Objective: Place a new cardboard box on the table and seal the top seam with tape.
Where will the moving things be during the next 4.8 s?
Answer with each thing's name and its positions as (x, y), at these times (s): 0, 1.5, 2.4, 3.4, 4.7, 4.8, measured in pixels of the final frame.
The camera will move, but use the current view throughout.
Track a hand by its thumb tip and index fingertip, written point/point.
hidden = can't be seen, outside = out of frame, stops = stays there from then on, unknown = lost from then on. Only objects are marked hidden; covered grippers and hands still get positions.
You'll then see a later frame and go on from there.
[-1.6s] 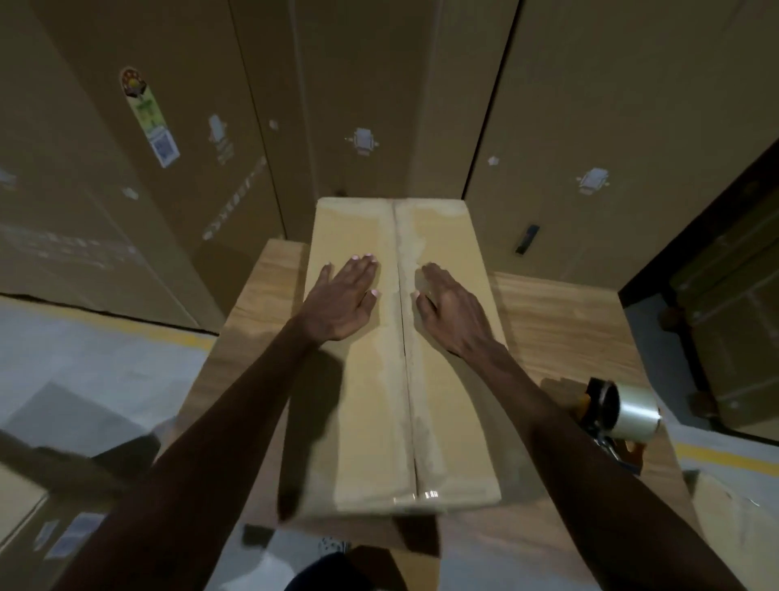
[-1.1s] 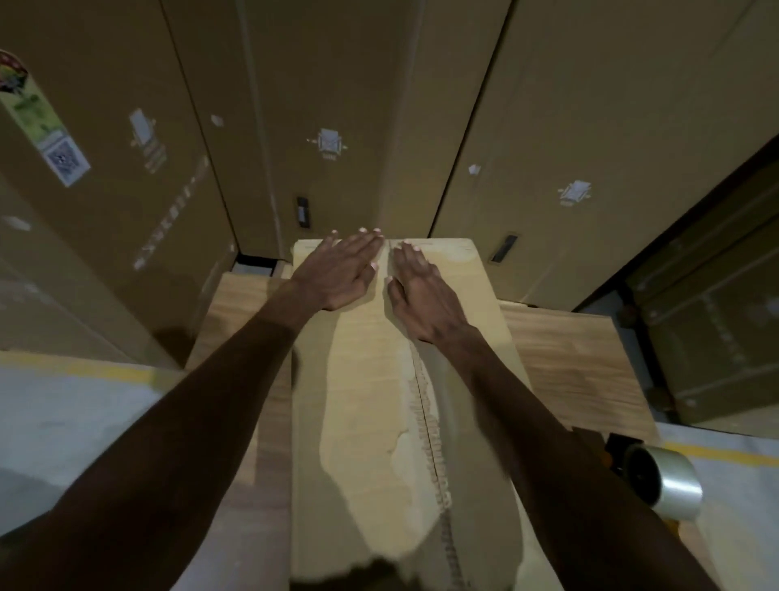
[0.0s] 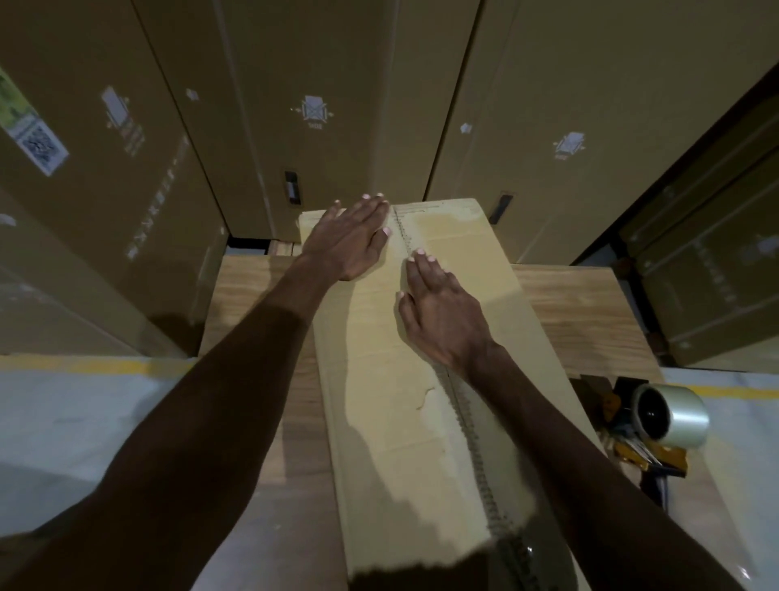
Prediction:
large cardboard box: (444, 390) (445, 401) (448, 408) (406, 423) (356, 374) (360, 378)
left hand: (385, 228)/(383, 199) (414, 291)/(411, 260) (450, 378)/(436, 333) (441, 437)/(395, 377) (566, 400)/(521, 328) (576, 392)/(547, 322)
right hand: (404, 293)/(414, 261) (448, 428)/(448, 374) (479, 540)/(485, 457) (542, 578)/(509, 506) (617, 388)/(636, 349) (679, 413)/(692, 397)

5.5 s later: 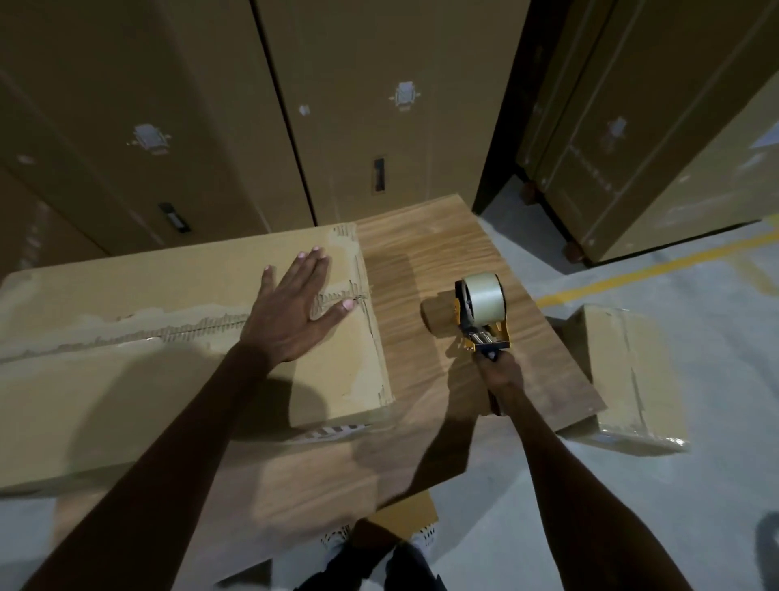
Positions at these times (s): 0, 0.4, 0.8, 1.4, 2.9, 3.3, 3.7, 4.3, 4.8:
orange and black tape dispenser: (483, 325) (502, 314) (500, 288) (451, 280) (465, 311) (431, 328) (407, 313) (400, 312) (398, 318)
left hand: (348, 300)/(324, 252) (351, 300)/(325, 251) (350, 272)/(339, 255) (368, 261)/(363, 235) (363, 231)/(349, 208) (353, 208)/(331, 194) (351, 207)/(332, 191) (337, 203)/(335, 200) (355, 258)/(353, 226)
right hand: (474, 353)/(477, 362) (491, 353)/(490, 357) (475, 324)/(477, 338) (417, 319)/(416, 334) (447, 367)/(444, 384) (421, 383)/(416, 397) (398, 371)/(396, 384) (392, 372)/(392, 388) (393, 373)/(386, 389)

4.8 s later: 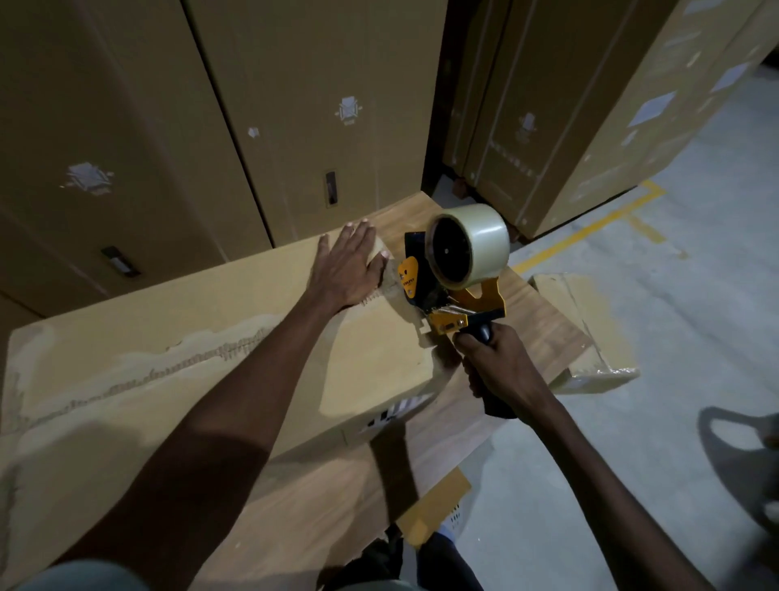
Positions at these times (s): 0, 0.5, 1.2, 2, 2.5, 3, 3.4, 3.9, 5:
large cardboard box: (219, 384) (219, 384) (219, 384) (219, 384) (219, 384) (219, 384) (219, 384) (219, 384) (248, 364)
orange and black tape dispenser: (456, 286) (487, 333) (514, 388) (553, 528) (553, 357) (535, 237) (495, 296) (492, 309) (503, 322)
left hand: (383, 252)/(369, 225) (396, 269)/(382, 244) (398, 280)/(379, 250) (397, 277)/(377, 248) (400, 280)/(378, 251) (400, 277)/(379, 246) (405, 277)/(379, 247) (404, 278)/(378, 253) (419, 395)/(390, 343)
right hand: (460, 335)/(458, 350) (493, 388)/(502, 407) (512, 443)/(527, 464) (560, 585)/outside (543, 404)/(553, 416) (521, 279)/(531, 284) (495, 334)/(501, 344) (494, 342)/(498, 349) (418, 338)/(408, 311)

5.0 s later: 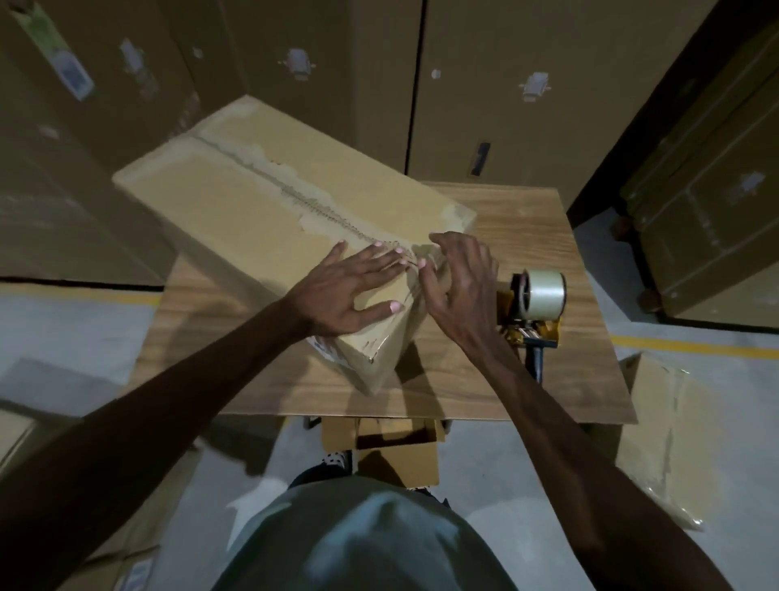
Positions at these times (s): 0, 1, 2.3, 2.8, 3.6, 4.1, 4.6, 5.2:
large cardboard box: (304, 225) (304, 217) (319, 210) (330, 203) (334, 199) (327, 195) (296, 177) (291, 175)
left hand: (396, 305)/(405, 257) (327, 322)/(328, 273) (362, 295)/(319, 244) (348, 294)/(310, 231) (337, 284)/(295, 221) (356, 277)/(325, 224) (261, 259)/(253, 214) (259, 255)/(249, 211)
right hand: (427, 261)/(435, 239) (344, 322)/(349, 269) (366, 281)/(382, 236) (379, 266)/(383, 220) (388, 281)/(384, 240) (377, 265)/(373, 233) (305, 267)/(292, 221) (315, 279)/(293, 226)

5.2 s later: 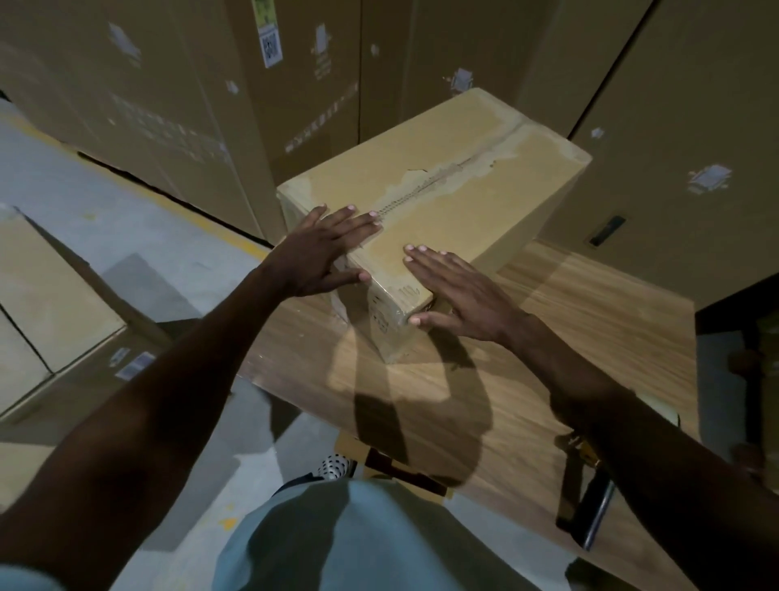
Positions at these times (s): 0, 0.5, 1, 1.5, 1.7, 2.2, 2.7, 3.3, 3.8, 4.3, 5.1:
large cardboard box: (428, 205) (420, 205) (420, 205) (420, 205) (420, 206) (431, 222) (434, 225) (426, 240) (441, 252) (437, 244) (474, 247)
left hand: (369, 272)/(375, 224) (367, 271)/(373, 223) (366, 271)/(373, 222) (367, 271)/(373, 223) (368, 271)/(372, 225) (364, 289)/(365, 221) (397, 310)/(368, 245) (447, 350)/(410, 303) (448, 298)/(414, 256) (412, 209)/(413, 170) (402, 226)/(421, 190)
right hand: (411, 315)/(410, 254) (403, 326)/(409, 254) (381, 325)/(409, 259) (412, 327)/(415, 256) (393, 311)/(415, 260) (459, 335)/(469, 275) (476, 321)/(488, 271) (486, 307)/(499, 272) (514, 310)/(535, 264) (412, 246)/(477, 231) (451, 240)/(499, 225)

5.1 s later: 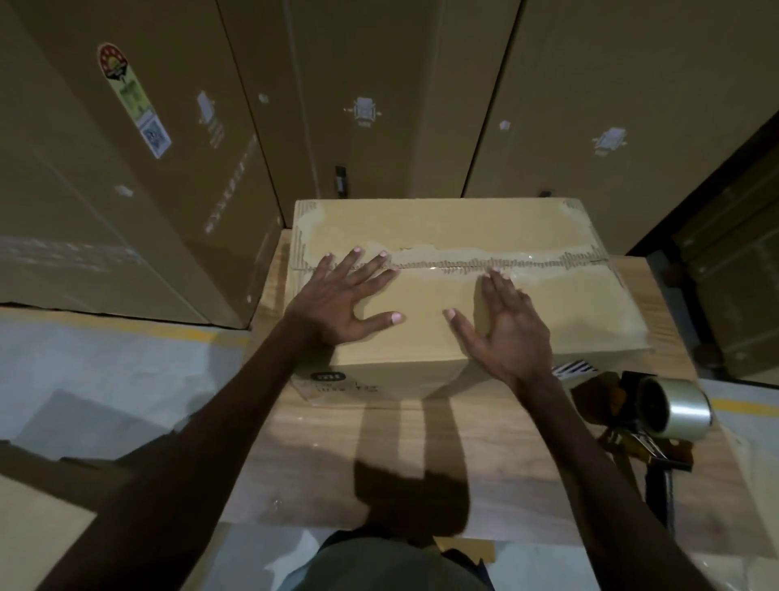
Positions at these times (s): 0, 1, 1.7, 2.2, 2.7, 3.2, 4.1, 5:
large cardboard box: (460, 292) (448, 290) (440, 294) stops
orange and black tape dispenser: (657, 436) (657, 436) (651, 414) (746, 403) (670, 332) (560, 310) (473, 335) (389, 356)
left hand: (398, 314)/(396, 262) (538, 346)/(486, 291) (587, 436)/(569, 374) (615, 405)/(592, 358) (501, 334)/(506, 328) (397, 295)/(416, 286) (320, 240)/(301, 212) (290, 244)/(268, 227)
right hand: (452, 310)/(486, 273) (735, 433)/(731, 431) (634, 458)/(628, 453) (711, 459)/(715, 473) (626, 385)/(620, 403) (520, 368)/(514, 382) (462, 413)/(469, 429) (383, 418)/(383, 429)

